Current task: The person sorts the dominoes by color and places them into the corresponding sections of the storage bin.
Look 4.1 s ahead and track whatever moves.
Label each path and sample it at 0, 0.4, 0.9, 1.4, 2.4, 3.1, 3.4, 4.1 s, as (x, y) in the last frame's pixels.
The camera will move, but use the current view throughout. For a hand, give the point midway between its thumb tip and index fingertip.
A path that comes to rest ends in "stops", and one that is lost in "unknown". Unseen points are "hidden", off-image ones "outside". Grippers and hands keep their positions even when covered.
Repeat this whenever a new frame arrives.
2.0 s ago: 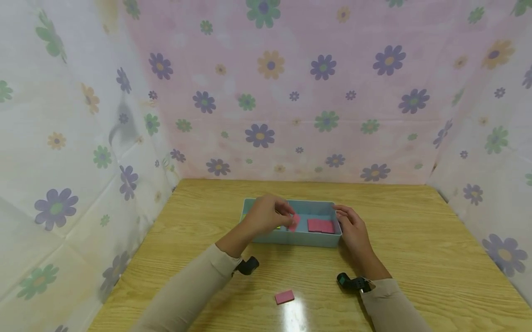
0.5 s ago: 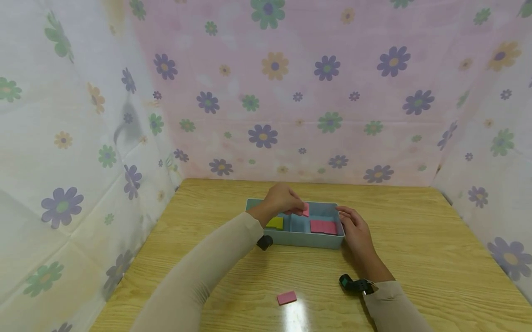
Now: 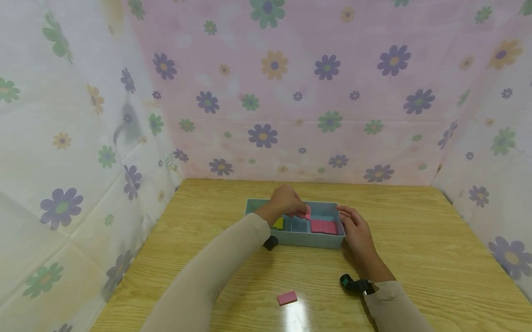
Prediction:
pink domino: (308, 213) (308, 216) (308, 218) (307, 218) (307, 226) stops
left hand: (313, 212) (314, 214) (314, 215) (314, 215) (322, 204) stops

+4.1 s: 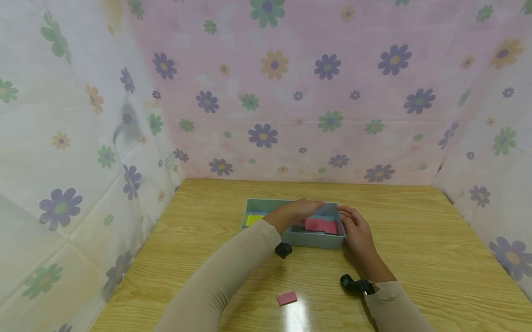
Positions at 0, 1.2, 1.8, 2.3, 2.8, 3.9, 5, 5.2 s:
pink domino: (287, 298) (287, 298) (287, 298) (287, 298) (288, 298) (287, 276) (289, 268) (288, 267)
left hand: (326, 205) (310, 212) (298, 248) (294, 279) (294, 291) (291, 272) (295, 271) (295, 270)

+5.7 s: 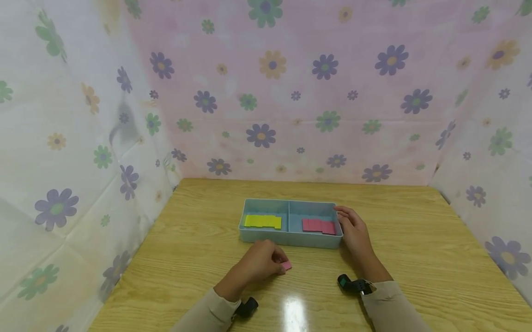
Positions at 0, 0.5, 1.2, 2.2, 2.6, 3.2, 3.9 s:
pink domino: (286, 267) (286, 266) (287, 252) (292, 220) (295, 215) (297, 214) (299, 224)
left hand: (293, 270) (292, 269) (293, 254) (298, 217) (301, 212) stops

